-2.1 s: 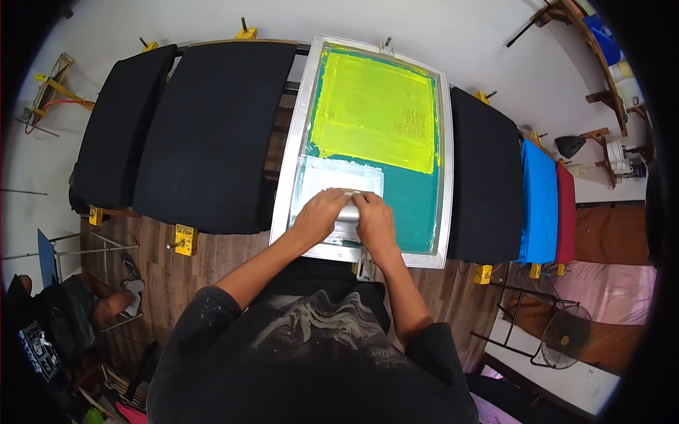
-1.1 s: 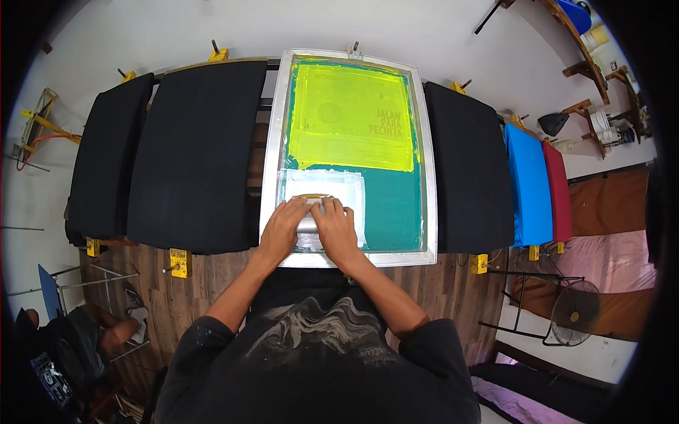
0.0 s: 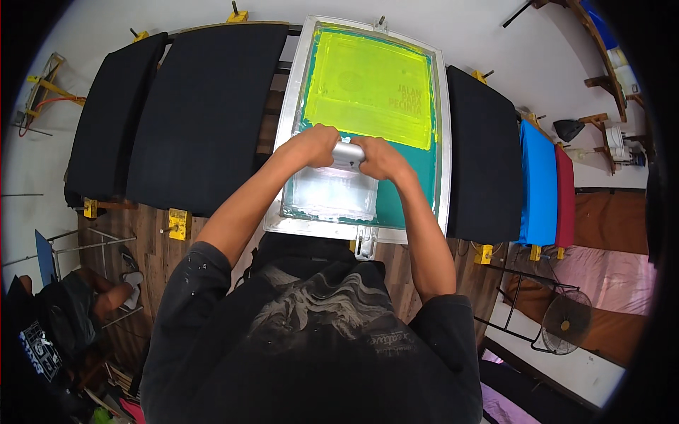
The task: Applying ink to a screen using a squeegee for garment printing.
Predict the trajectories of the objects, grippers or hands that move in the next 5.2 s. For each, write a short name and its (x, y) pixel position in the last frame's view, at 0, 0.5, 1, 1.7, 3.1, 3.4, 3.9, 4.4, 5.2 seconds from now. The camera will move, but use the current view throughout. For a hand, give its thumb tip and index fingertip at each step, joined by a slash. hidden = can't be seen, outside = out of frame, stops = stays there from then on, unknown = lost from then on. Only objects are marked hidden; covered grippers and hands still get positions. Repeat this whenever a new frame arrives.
metal-handled squeegee: (347, 153) (344, 165) (335, 217) (334, 192) (337, 173) (333, 218) (335, 185) (336, 170) (339, 179)
left hand: (319, 159)/(329, 152) (321, 168)/(338, 161) (315, 221)/(334, 199) (316, 194)/(331, 180) (319, 172)/(335, 163) (310, 222)/(331, 202) (320, 184)/(336, 172) (319, 170)/(336, 158) (324, 180)/(338, 169)
right hand: (362, 165)/(353, 153) (360, 171)/(351, 159) (349, 225)/(344, 207) (349, 193)/(343, 182) (352, 178)/(349, 164) (348, 224)/(343, 205) (350, 192)/(346, 176) (352, 172)/(348, 161) (354, 181)/(349, 170)

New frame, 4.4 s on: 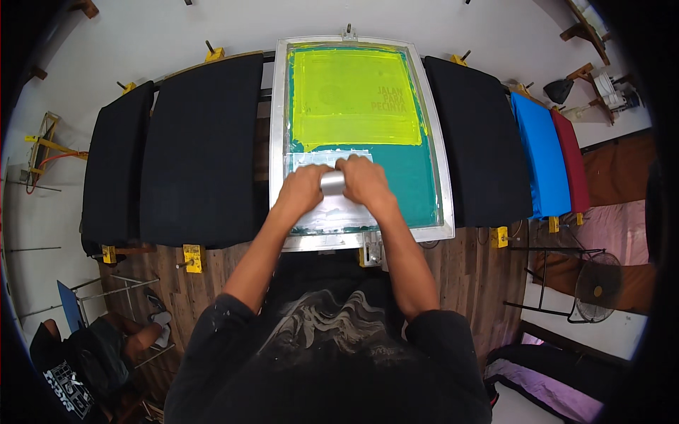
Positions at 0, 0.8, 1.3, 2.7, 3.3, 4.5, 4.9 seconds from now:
metal-handled squeegee: (332, 182) (336, 190) (327, 177) (340, 222) (341, 181) (339, 220) (336, 193)
left hand: (316, 185)/(330, 171) (322, 193)/(333, 181) (311, 181)/(325, 170) (323, 231)/(333, 212) (324, 186)/(332, 175) (321, 229)/(332, 210) (319, 196)/(332, 184)
right hand: (348, 182)/(342, 171) (351, 189)/(345, 180) (346, 180)/(339, 168) (357, 229)/(346, 211) (353, 184)/(345, 170) (353, 224)/(343, 210) (351, 197)/(343, 186)

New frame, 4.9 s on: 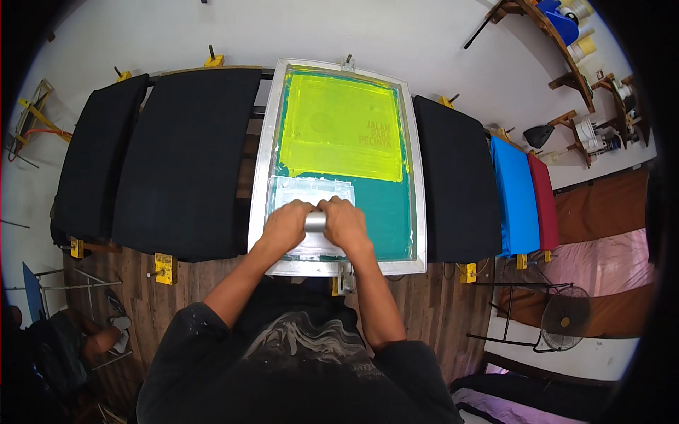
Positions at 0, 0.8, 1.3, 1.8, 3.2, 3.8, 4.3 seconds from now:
metal-handled squeegee: (315, 220) (316, 221) (315, 231) (314, 242) (319, 217) (319, 219) (317, 255)
left hand: (299, 222)/(313, 211) (301, 223)/(313, 214) (301, 232)/(311, 225) (298, 243)/(310, 230) (298, 221)/(312, 213) (301, 223)/(312, 216) (301, 258)/(312, 246)
right hand: (330, 225)/(323, 214) (330, 223)/(324, 211) (330, 234)/(323, 222) (329, 245)/(322, 231) (333, 222)/(324, 210) (331, 221)/(322, 212) (333, 263)/(322, 247)

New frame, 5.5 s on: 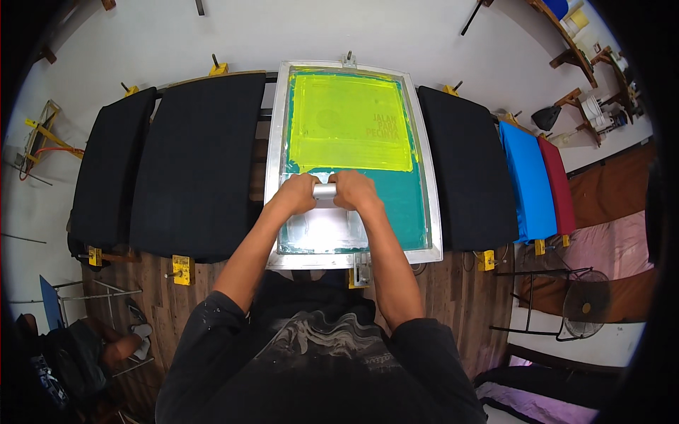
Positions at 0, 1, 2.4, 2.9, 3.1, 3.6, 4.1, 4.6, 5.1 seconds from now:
metal-handled squeegee: (325, 191) (327, 186) (334, 205) (335, 229) (333, 187) (336, 223) (336, 247) (333, 240) (333, 241)
left hand: (307, 199)/(317, 192) (309, 195)/(318, 188) (319, 210)/(325, 202) (318, 233)/(325, 226) (316, 196)/(323, 189) (317, 226)/(326, 214) (323, 251)/(327, 240) (314, 251)/(325, 236) (314, 252)/(324, 234)
right hand: (341, 197)/(332, 188) (341, 193)/(333, 184) (347, 211)/(339, 199) (349, 234)/(339, 219) (348, 195)/(339, 184) (348, 230)/(339, 212) (351, 259)/(342, 232) (367, 277)/(369, 276) (367, 277)/(379, 285)

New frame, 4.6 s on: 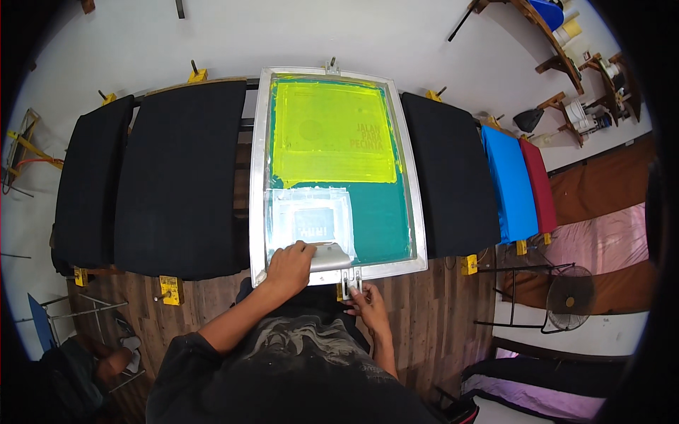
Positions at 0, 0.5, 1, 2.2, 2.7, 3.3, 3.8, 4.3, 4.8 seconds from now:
metal-handled squeegee: (319, 255) (320, 257) (320, 255) (319, 256) (319, 255) (318, 256) (315, 218) (314, 208) (315, 230)
left hand: (301, 267)/(311, 251) (302, 269)/(311, 251) (303, 265)/(310, 250) (302, 265)/(311, 251) (302, 263)/(311, 249) (304, 260)/(312, 250) (300, 223)/(307, 217) (298, 216)/(301, 209) (300, 230)/(306, 224)
right hand: (354, 289)/(355, 287) (354, 290)/(366, 296) (353, 289)/(365, 296) (353, 287)/(365, 296) (355, 289)/(360, 293) (332, 266)/(324, 247) (330, 225)/(326, 218) (328, 214)/(321, 205) (327, 232)/(317, 221)

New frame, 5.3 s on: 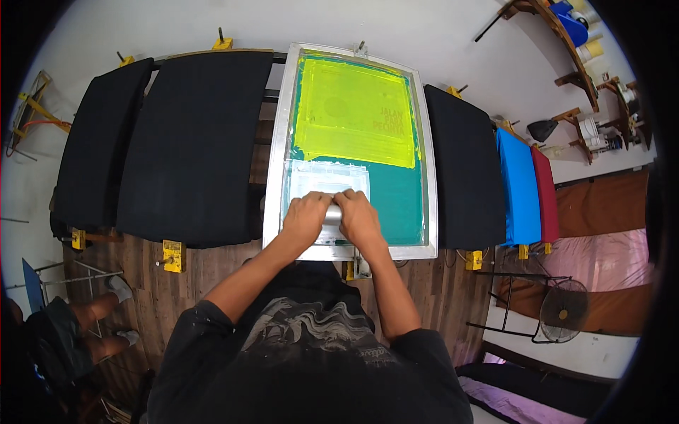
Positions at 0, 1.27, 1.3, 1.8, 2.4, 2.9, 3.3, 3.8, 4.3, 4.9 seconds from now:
metal-handled squeegee: (333, 213) (337, 203) (337, 200) (333, 233) (326, 240) (332, 209) (334, 219) (335, 236) (333, 190) (332, 211)
left hand: (317, 211)/(326, 201) (319, 206)/(330, 197) (320, 201)/(330, 192) (319, 234)/(329, 224) (312, 241)/(325, 227) (317, 209)/(327, 199) (317, 221)/(326, 213) (319, 239)/(328, 228) (316, 195)/(322, 188) (313, 214)/(322, 205)
right hand: (345, 211)/(337, 201) (351, 211)/(342, 197) (352, 207)/(343, 192) (348, 240)/(338, 224) (340, 249)/(334, 231) (345, 211)/(339, 200) (345, 224)/(341, 213) (347, 244)/(342, 227) (346, 198)/(338, 186) (344, 213)/(339, 203)

